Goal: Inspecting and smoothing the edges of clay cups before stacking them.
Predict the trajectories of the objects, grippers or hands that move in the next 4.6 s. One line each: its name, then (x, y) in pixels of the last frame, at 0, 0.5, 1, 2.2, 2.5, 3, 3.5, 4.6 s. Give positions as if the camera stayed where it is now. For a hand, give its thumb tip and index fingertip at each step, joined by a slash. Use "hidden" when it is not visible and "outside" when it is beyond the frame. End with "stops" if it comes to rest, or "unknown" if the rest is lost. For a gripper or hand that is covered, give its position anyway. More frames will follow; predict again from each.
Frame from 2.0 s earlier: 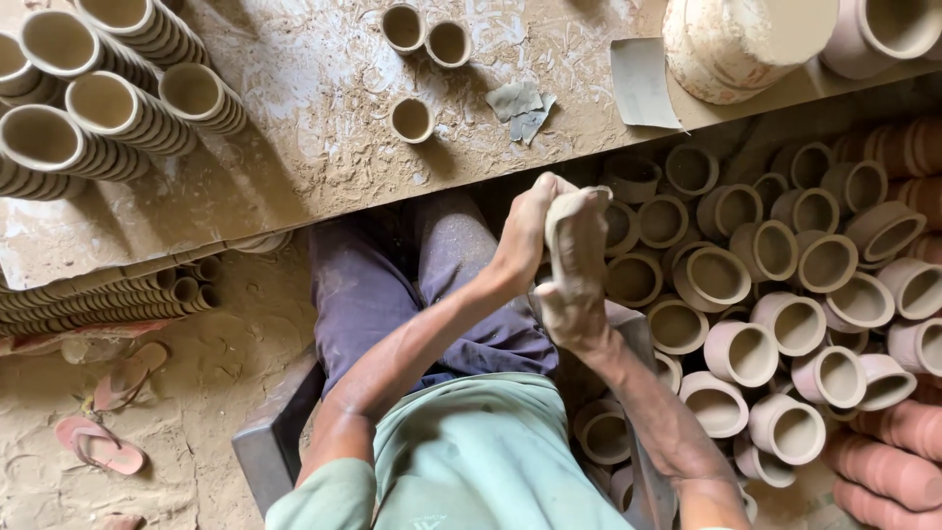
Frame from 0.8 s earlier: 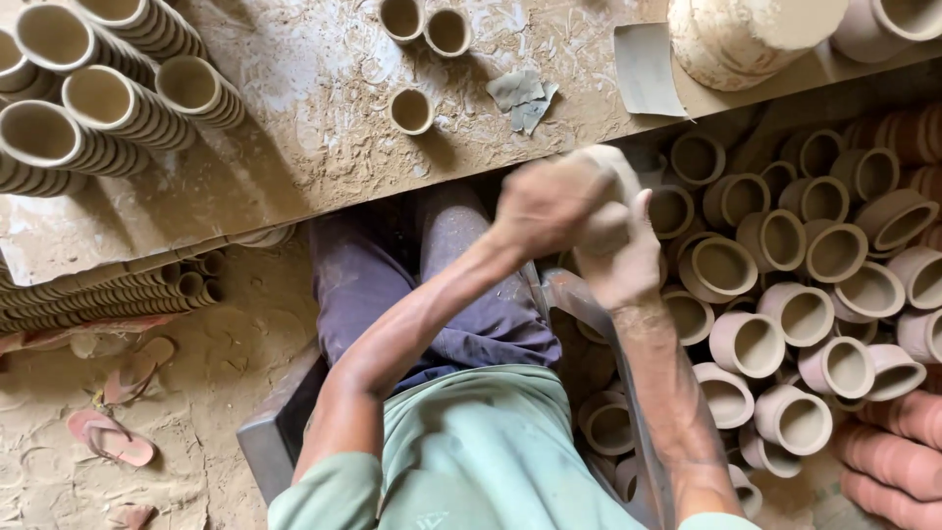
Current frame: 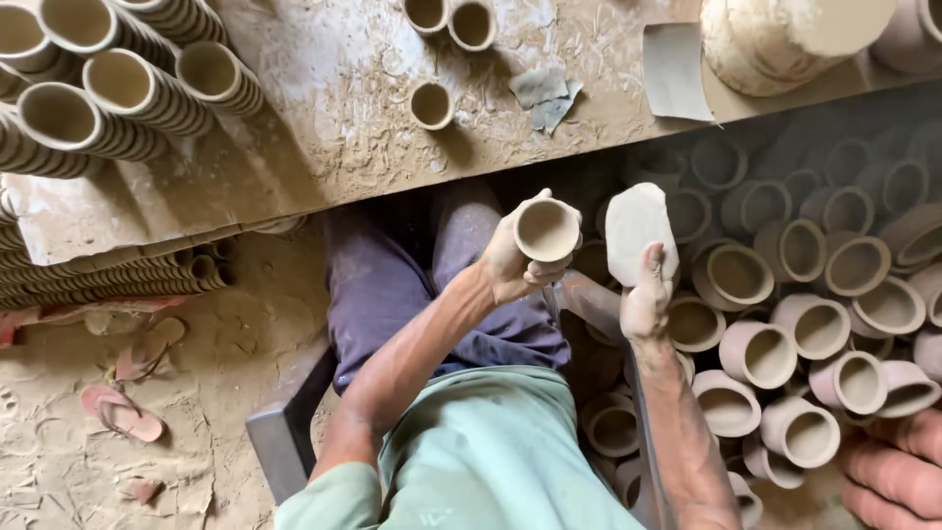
small ribbed clay cup: (546, 231) (550, 231) (559, 238) (551, 239) (558, 246) (549, 209) (567, 244) (599, 244)
large rounded sandpaper piece with green back: (639, 233) (627, 240) (589, 254) (583, 268) (581, 249) (573, 242) (613, 225) (631, 233)
left hand: (544, 190)/(574, 226) (530, 191)/(568, 228) (543, 206)/(575, 219) (557, 230)/(555, 207) (559, 238)/(556, 223) (564, 214)/(553, 211) (559, 230)/(565, 209) (594, 282)/(601, 262)
right hand: (662, 248)/(649, 227) (634, 264)/(614, 271) (579, 282)/(600, 221) (567, 297)/(590, 228) (580, 273)/(578, 205) (572, 274)/(581, 201) (642, 245)/(599, 220) (669, 266)/(620, 217)

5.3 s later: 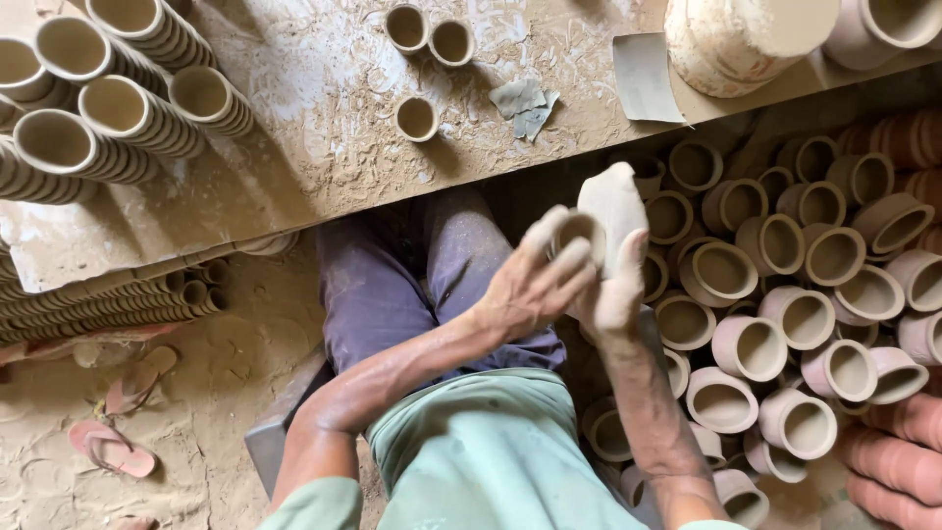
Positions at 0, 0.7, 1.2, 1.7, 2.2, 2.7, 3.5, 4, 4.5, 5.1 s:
small ribbed clay cup: (577, 240) (562, 242) (578, 253) (553, 221) (567, 243) (578, 240) (551, 211) (556, 225) (562, 231) (550, 231)
large rounded sandpaper piece with green back: (612, 218) (622, 231) (616, 224) (606, 208) (586, 216) (587, 207) (606, 219) (575, 226) (589, 213) (590, 215)
left hand: (566, 283)/(584, 246) (539, 246)/(545, 249) (567, 277)/(574, 275) (542, 219)/(555, 225) (552, 251)/(571, 247) (556, 243)/(578, 239) (526, 206)/(554, 197) (562, 251)/(553, 248) (562, 244)/(552, 245) (523, 223)/(544, 229)
right hand: (647, 232)/(600, 190) (649, 255)/(632, 226) (632, 250)/(618, 176) (638, 218)/(615, 193) (637, 224)/(570, 209) (645, 208)/(581, 192) (616, 249)/(611, 222) (573, 263)/(579, 190) (594, 239)/(584, 168) (595, 254)/(597, 221)

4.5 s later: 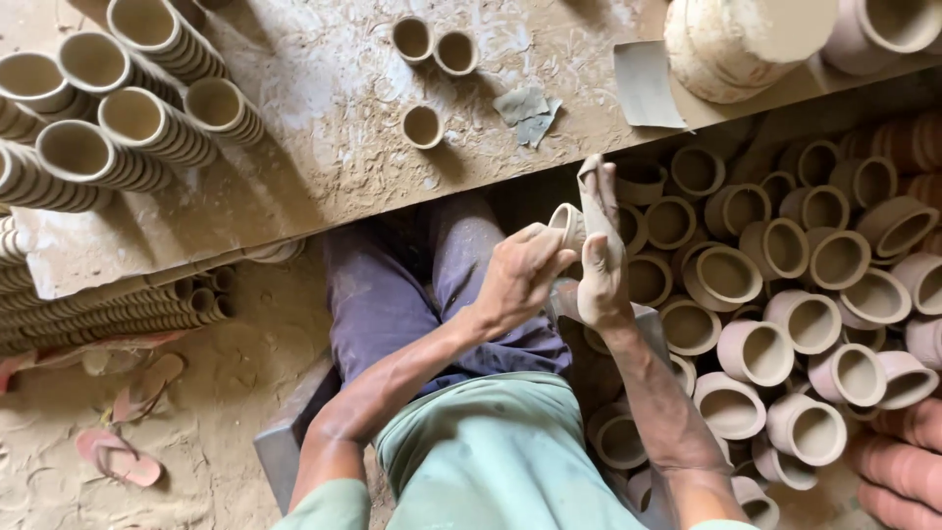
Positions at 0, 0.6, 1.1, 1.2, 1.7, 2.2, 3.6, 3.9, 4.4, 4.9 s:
small ribbed clay cup: (568, 233) (556, 232) (557, 209) (564, 220) (567, 231) (602, 243) (564, 229) (567, 210) (566, 232) (528, 186)
large rounded sandpaper piece with green back: (595, 213) (596, 218) (566, 252) (592, 229) (584, 211) (582, 200) (581, 214) (579, 231) (589, 195) (553, 229)
left hand: (568, 245)/(558, 247) (530, 224)/(550, 231) (543, 235)/(555, 222) (557, 258)/(560, 240) (552, 244)/(578, 233) (572, 245)/(587, 239) (548, 227)/(573, 215) (548, 236)/(567, 221) (553, 244)/(558, 237) (502, 174)/(531, 165)
right hand: (600, 239)/(590, 170) (600, 257)/(602, 223) (550, 294)/(575, 222) (577, 268)/(605, 187) (642, 213)/(578, 193) (647, 232)/(588, 239) (641, 206)/(570, 185) (632, 210)/(569, 180) (650, 189)/(592, 167) (533, 277)/(556, 202)

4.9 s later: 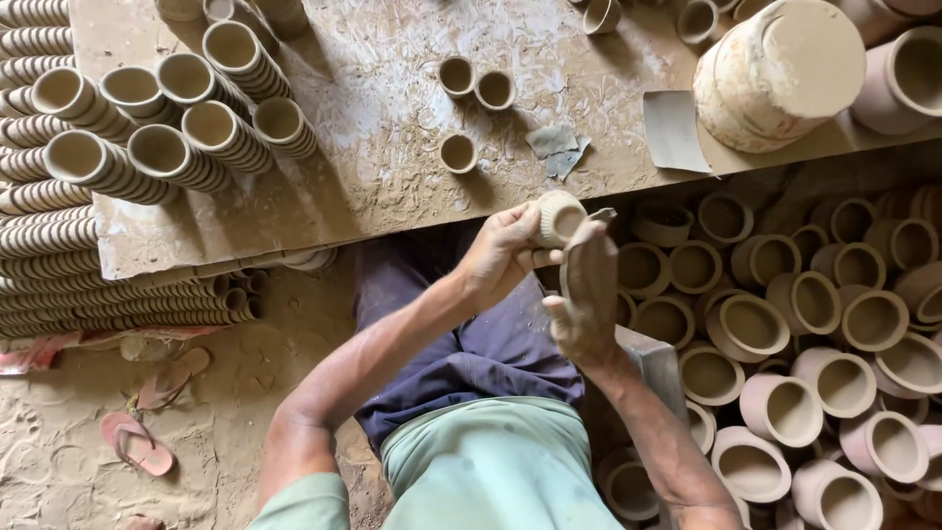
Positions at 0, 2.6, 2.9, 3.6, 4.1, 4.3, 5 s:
small ribbed clay cup: (558, 218) hidden hidden (460, 204) (482, 201) (489, 194) (490, 221)
large rounded sandpaper piece with green back: (577, 258) hidden hidden (528, 222) (517, 223) (524, 227) (563, 213)

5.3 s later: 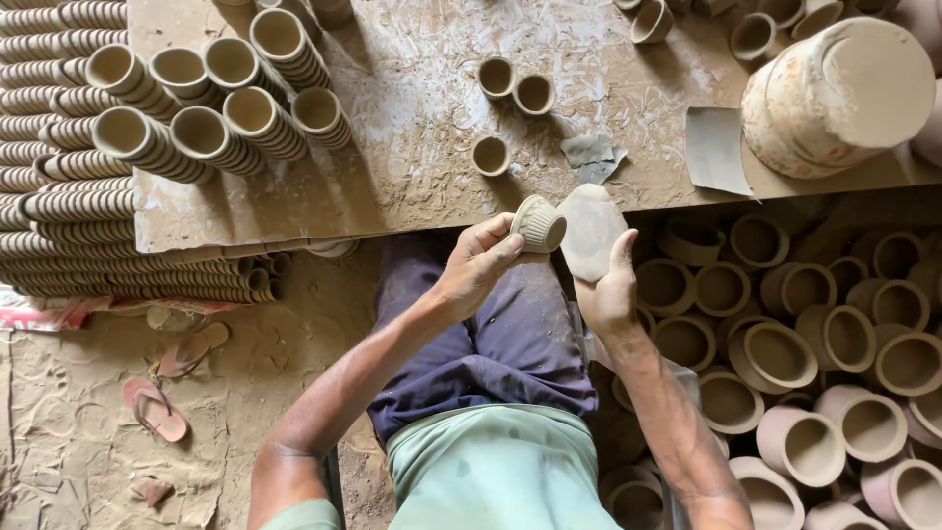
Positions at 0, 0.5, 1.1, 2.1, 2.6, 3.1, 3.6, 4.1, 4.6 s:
small ribbed clay cup: (539, 224) (543, 223) (543, 214) (586, 222) (583, 249) (544, 249) (519, 261) (497, 266) (492, 262)
large rounded sandpaper piece with green back: (592, 231) (591, 234) (571, 243) (619, 234) (605, 231) (611, 233) (658, 205) (626, 171) (616, 175)
left hand: (519, 238)/(542, 224) (532, 243)/(546, 228) (542, 241)/(555, 229) (572, 235)/(586, 226) (595, 283)/(569, 211) (519, 251)/(550, 216) (495, 236)/(543, 250) (473, 240)/(517, 255) (470, 238)/(514, 253)
right hand: (639, 231)/(589, 208) (621, 244)/(599, 217) (564, 273)/(581, 212) (671, 227)/(621, 203) (660, 228)/(605, 207) (647, 235)/(627, 212) (649, 207)/(663, 171) (607, 188)/(617, 151) (612, 164)/(626, 143)

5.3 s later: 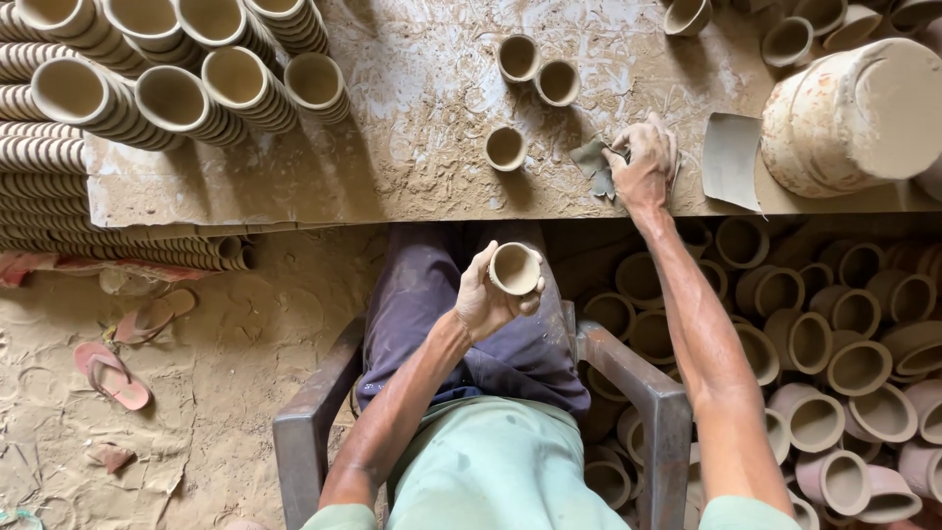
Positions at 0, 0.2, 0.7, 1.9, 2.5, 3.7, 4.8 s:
small ribbed clay cup: (514, 269) (515, 269) (534, 275) (540, 294) (565, 269) (577, 300) (600, 290)
small grey sandpaper scrap: (592, 153) (609, 134) (543, 328) (551, 360) (564, 358) (582, 339) (588, 358)
left hand: (491, 237)/(536, 262) (492, 238)/(537, 262) (509, 243)/(551, 263) (536, 255)/(559, 280) (559, 246)/(577, 268) (578, 281)/(593, 276) (606, 262)/(614, 283)
right hand: (605, 152)/(618, 146) (628, 140)/(632, 145) (537, 316)/(532, 300) (539, 326)/(535, 301) (551, 325)/(551, 302) (573, 346)/(564, 323) (577, 336)/(581, 321)

